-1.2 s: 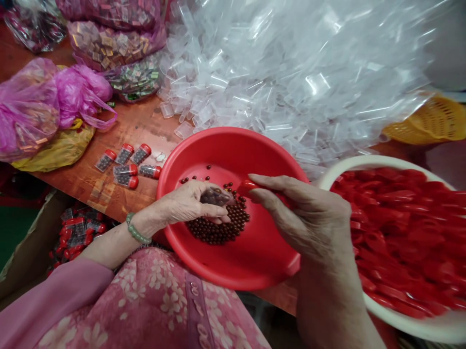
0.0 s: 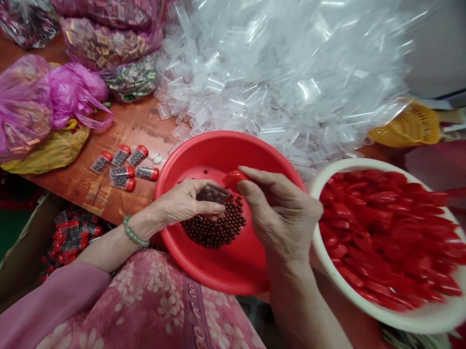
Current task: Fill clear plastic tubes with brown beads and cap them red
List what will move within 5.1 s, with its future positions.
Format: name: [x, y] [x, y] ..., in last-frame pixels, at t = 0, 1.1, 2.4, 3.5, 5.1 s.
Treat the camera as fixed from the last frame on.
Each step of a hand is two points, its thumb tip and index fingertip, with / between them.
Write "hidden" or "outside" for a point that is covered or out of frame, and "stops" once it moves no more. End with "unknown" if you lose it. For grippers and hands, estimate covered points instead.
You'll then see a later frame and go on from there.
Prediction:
clear plastic tube: [213, 195] [219, 194] [212, 196] [212, 198] [194, 194]
red plastic cap: [234, 178] [247, 183] [222, 186] [216, 189] [197, 179]
left hand: [231, 212]/[231, 200] [241, 211]/[240, 202] [236, 212]/[229, 209] [245, 215]/[222, 221] [186, 154]/[192, 186]
right hand: [238, 185]/[237, 172] [246, 191]/[253, 173] [224, 192]/[221, 182] [202, 210]/[213, 180] [196, 204]/[206, 166]

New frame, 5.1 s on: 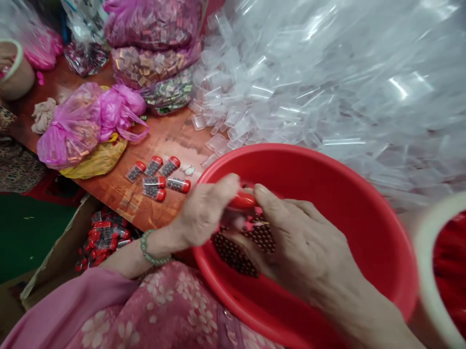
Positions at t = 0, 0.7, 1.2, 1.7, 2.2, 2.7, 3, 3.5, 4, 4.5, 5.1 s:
clear plastic tube: [236, 215] [166, 182] [142, 171] stops
red plastic cap: [242, 200] hidden hidden [151, 171] stops
clear plastic tube: hidden hidden hidden [209, 135] [245, 215] [259, 236] [257, 236] [258, 230] [261, 225] [259, 228] [258, 227]
handful of brown beads: hidden hidden hidden [229, 253] [359, 218] [338, 234] [327, 231] [345, 235] [305, 241] [309, 247] hidden
left hand: [230, 170]/[234, 205] [198, 123]/[192, 116] [192, 129]/[191, 117] [221, 147]/[218, 115] [258, 224]/[265, 220] [271, 255]/[271, 250] [270, 256]/[258, 251] [269, 247]/[266, 240] [273, 242]/[269, 231] [272, 248]/[271, 240] [272, 245]/[266, 236]
right hand: [236, 225]/[255, 186] [248, 206]/[255, 206] [225, 248]/[232, 239] [210, 242]/[222, 253] [420, 164]/[341, 197] [425, 180]/[326, 209] [411, 185]/[318, 211] [454, 190]/[342, 222] [324, 223]/[290, 232] [273, 243]/[268, 227] [278, 239]/[292, 240]

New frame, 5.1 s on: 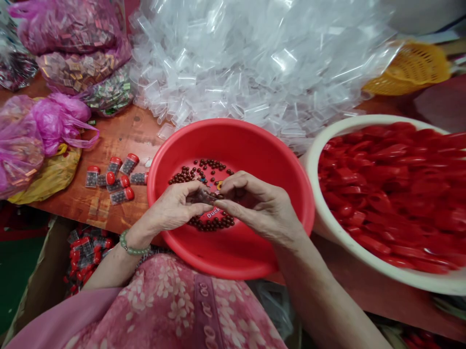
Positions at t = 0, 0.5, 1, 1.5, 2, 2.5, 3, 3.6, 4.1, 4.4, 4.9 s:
clear plastic tube: [203, 198] [207, 197] [208, 194] [204, 184] [222, 169] [218, 177] [229, 191] [223, 193] [213, 195] [216, 196] [215, 204]
red plastic cap: hidden hidden hidden hidden hidden [325, 203] outside [251, 195] [227, 207] [268, 186] [230, 193]
left hand: [215, 209]/[211, 203] [216, 208]/[212, 201] [218, 206]/[219, 195] [219, 191]/[217, 182] [239, 180]/[228, 169] [240, 189]/[228, 166] [259, 203]/[236, 191] [246, 202]/[235, 191] [225, 205]/[227, 191] [229, 209]/[232, 200] [231, 213]/[239, 205]
right hand: [215, 202]/[222, 199] [218, 203]/[227, 201] [228, 214]/[230, 185] [380, 195]/[372, 191] [319, 194]/[316, 196] [317, 208]/[310, 208] [382, 188]/[382, 185] [254, 207]/[246, 177] [230, 219]/[220, 198] [249, 199]/[254, 176] [227, 198]/[228, 183]

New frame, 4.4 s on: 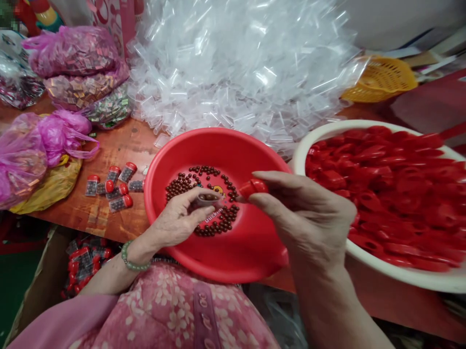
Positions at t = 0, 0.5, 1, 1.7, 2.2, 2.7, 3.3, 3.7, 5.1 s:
clear plastic tube: [208, 200] [206, 207] [205, 208] [198, 202] [193, 215] [157, 206] hidden hidden [128, 175]
red plastic cap: [253, 188] [218, 195] [221, 196] [209, 195] [183, 194] [160, 193] hidden hidden hidden
left hand: [221, 211]/[224, 203] [222, 215]/[230, 207] [220, 216]/[222, 220] [228, 209]/[218, 221] [202, 181]/[214, 221] unknown
right hand: [238, 201]/[239, 179] [218, 200]/[217, 186] [220, 201]/[221, 190] [201, 219]/[204, 181] [192, 219]/[193, 185] [170, 210]/[159, 181] [197, 202]/[205, 188] [172, 211]/[179, 200] [174, 188]/[178, 201]

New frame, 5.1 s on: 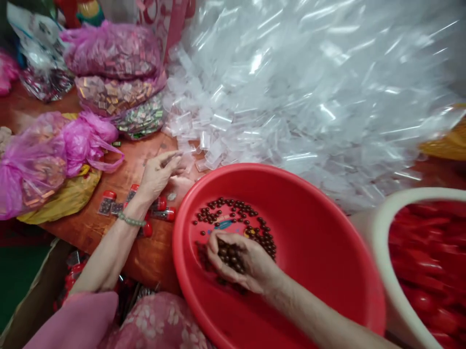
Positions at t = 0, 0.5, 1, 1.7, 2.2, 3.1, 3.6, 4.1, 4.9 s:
clear plastic tube: [182, 161] [242, 241] [269, 261] [247, 256] [247, 263] [268, 279] [276, 278] [273, 283] [280, 298]
handful of brown beads: [232, 256] [284, 221] [299, 263] [307, 258] [292, 270] hidden hidden hidden hidden
left hand: [183, 158]/[184, 155] [250, 249]/[254, 234] [280, 268]/[253, 236] [258, 272]/[258, 231] [265, 283]/[267, 252] [278, 297]/[288, 291] [291, 304]/[299, 295] [289, 304]/[299, 296] [316, 344]/[303, 311]
right hand: [216, 236]/[216, 251] [313, 173]/[287, 206] [333, 207]/[293, 244] [336, 205]/[294, 234] [310, 235]/[283, 240] [297, 268]/[274, 271] [259, 286]/[246, 280] [248, 283]/[233, 281] [325, 332]/[313, 334]

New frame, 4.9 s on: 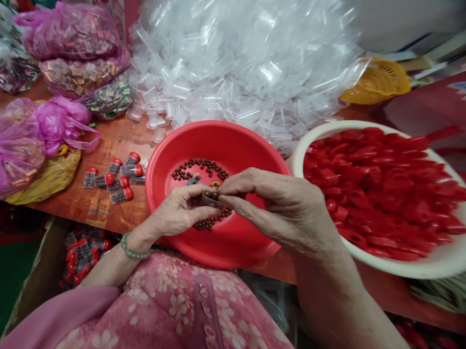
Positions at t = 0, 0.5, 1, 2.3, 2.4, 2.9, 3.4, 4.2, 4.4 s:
clear plastic tube: [210, 199] [208, 198] [217, 199] [208, 200] [206, 200] [207, 202] [209, 198] [234, 178] [234, 178]
left hand: [226, 215]/[224, 203] [230, 209]/[221, 202] [236, 219]/[228, 204] [214, 225]/[219, 215] [213, 224]/[218, 214] [215, 226]/[217, 215] [215, 222]/[217, 211] [232, 173]/[242, 196] [234, 179]/[243, 200]
right hand: [221, 197]/[217, 201] [222, 235]/[221, 170] unknown

